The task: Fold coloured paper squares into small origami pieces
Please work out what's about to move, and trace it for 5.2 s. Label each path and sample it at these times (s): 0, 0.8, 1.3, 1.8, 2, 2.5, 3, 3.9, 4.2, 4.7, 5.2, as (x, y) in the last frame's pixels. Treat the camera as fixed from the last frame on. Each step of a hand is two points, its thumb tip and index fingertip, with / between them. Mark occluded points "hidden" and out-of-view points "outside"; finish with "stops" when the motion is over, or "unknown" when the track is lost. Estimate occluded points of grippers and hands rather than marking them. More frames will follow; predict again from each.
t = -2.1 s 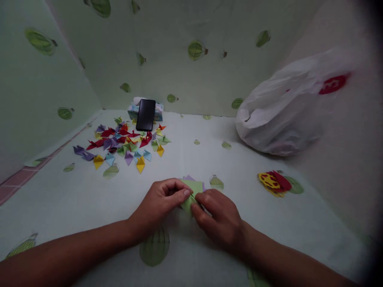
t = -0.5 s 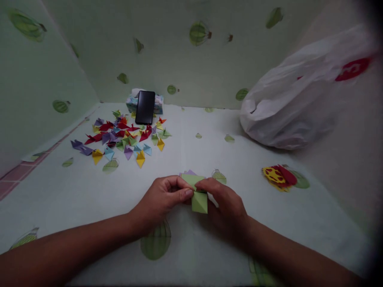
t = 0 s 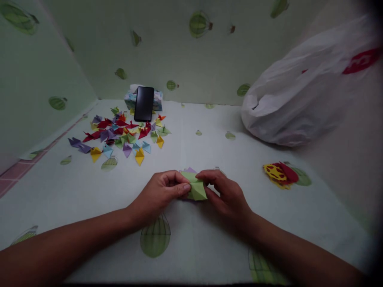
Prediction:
light green folded origami paper: (197, 191) (198, 192) (194, 180) (194, 178) (195, 178) (194, 180) (195, 184) (196, 188) stops
left hand: (193, 186)/(190, 190) (194, 186)/(192, 191) (187, 175)/(184, 183) (189, 180)/(185, 182) (189, 182)/(185, 184) (188, 183)/(185, 185) (190, 185)/(186, 188) (196, 190)/(197, 193) (195, 190)/(196, 194) stops
right hand: (206, 186)/(197, 180) (205, 184)/(199, 180) (207, 176)/(209, 177) (201, 184)/(204, 187) (203, 180)/(204, 185) (204, 180)/(203, 184) (204, 183)/(205, 180) (201, 188)/(204, 182) (200, 188)/(206, 190) (200, 189)/(206, 191) (200, 187)/(204, 192)

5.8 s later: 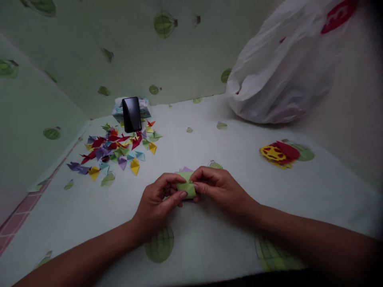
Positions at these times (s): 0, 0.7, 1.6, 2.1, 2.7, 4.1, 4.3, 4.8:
light green folded origami paper: (187, 191) (187, 191) (189, 197) (189, 198) (190, 200) (188, 190) (185, 197) (185, 189)
left hand: (186, 193)/(184, 184) (186, 194)/(187, 187) (186, 194)/(182, 200) (186, 195)/(182, 200) (186, 195)/(184, 199) (185, 187)/(184, 197) (185, 189)/(183, 197) (190, 192)/(186, 203)
right hand: (191, 186)/(193, 189) (191, 187)/(193, 191) (189, 192)/(192, 201) (191, 183)/(192, 202) (187, 192)/(193, 201) (191, 184)/(199, 191) (187, 192)/(196, 199) (189, 187)/(197, 195)

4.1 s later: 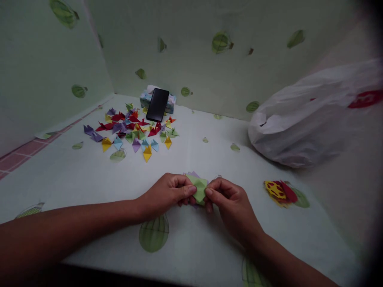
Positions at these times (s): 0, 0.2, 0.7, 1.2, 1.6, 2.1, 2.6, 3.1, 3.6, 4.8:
light green folded origami paper: (200, 192) (195, 198) (197, 191) (197, 190) (195, 199) (197, 194) (201, 191) (196, 198) (196, 202) (194, 204)
left hand: (199, 189)/(193, 197) (200, 191)/(193, 197) (203, 195)/(194, 204) (203, 200)/(196, 204) (199, 189)/(191, 202) (198, 192)/(190, 200) (199, 191)/(187, 198) (201, 190)/(193, 201) (196, 213)/(185, 214) (198, 191)/(189, 203)
right hand: (204, 188)/(209, 197) (199, 194)/(206, 203) (202, 190)/(207, 200) (204, 190)/(208, 200) (198, 195)/(206, 204) (200, 193)/(206, 200) (204, 190)/(210, 204) (199, 194)/(208, 208) (195, 203)/(206, 214) (198, 196)/(205, 213)

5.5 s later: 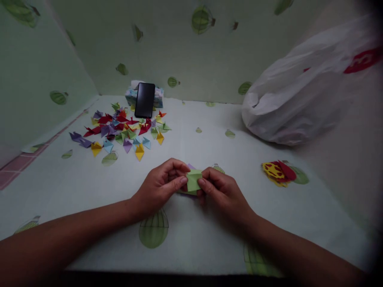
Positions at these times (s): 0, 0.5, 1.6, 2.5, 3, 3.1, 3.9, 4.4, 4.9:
right hand: (197, 179)/(202, 190) (197, 178)/(201, 187) (197, 179)/(196, 173) (199, 177)/(199, 185) (199, 178)/(198, 186) (199, 178)/(198, 187) (199, 179)/(198, 188) (199, 179)/(198, 189) (199, 179)/(200, 192)

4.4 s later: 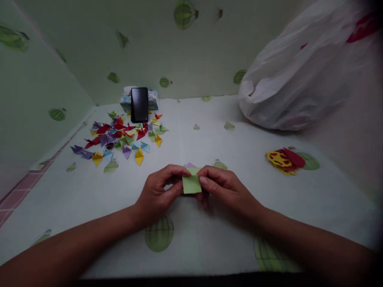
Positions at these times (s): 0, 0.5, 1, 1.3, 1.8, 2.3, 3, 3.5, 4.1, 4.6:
left hand: (184, 183)/(189, 177) (185, 184)/(189, 180) (186, 185)/(192, 183) (186, 185)/(192, 184) (185, 186)/(194, 183) (186, 186)/(197, 183) (185, 186)/(185, 181) stops
right hand: (197, 179)/(198, 189) (197, 179)/(200, 191) (195, 182)/(201, 193) (198, 180)/(202, 196) (198, 178)/(200, 193) (196, 188)/(200, 192) (191, 192)/(194, 183) (192, 187)/(196, 183) (194, 183)/(199, 183) (196, 180)/(203, 184)

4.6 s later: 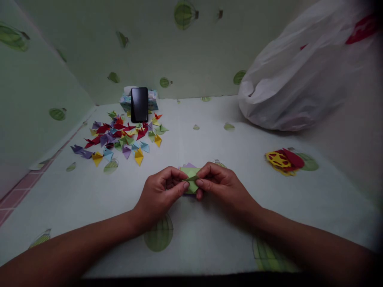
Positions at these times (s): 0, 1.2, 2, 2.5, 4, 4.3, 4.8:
left hand: (189, 184)/(186, 182) (189, 178)/(187, 181) (184, 178)/(185, 177) (188, 181)/(186, 179) (186, 179)/(181, 173) (191, 184)/(189, 178) (190, 183)/(185, 194)
right hand: (195, 180)/(202, 184) (199, 177)/(203, 183) (196, 176)/(199, 175) (195, 182)/(196, 180) (195, 177)/(195, 179) (194, 184)/(203, 195) (195, 184)/(204, 194)

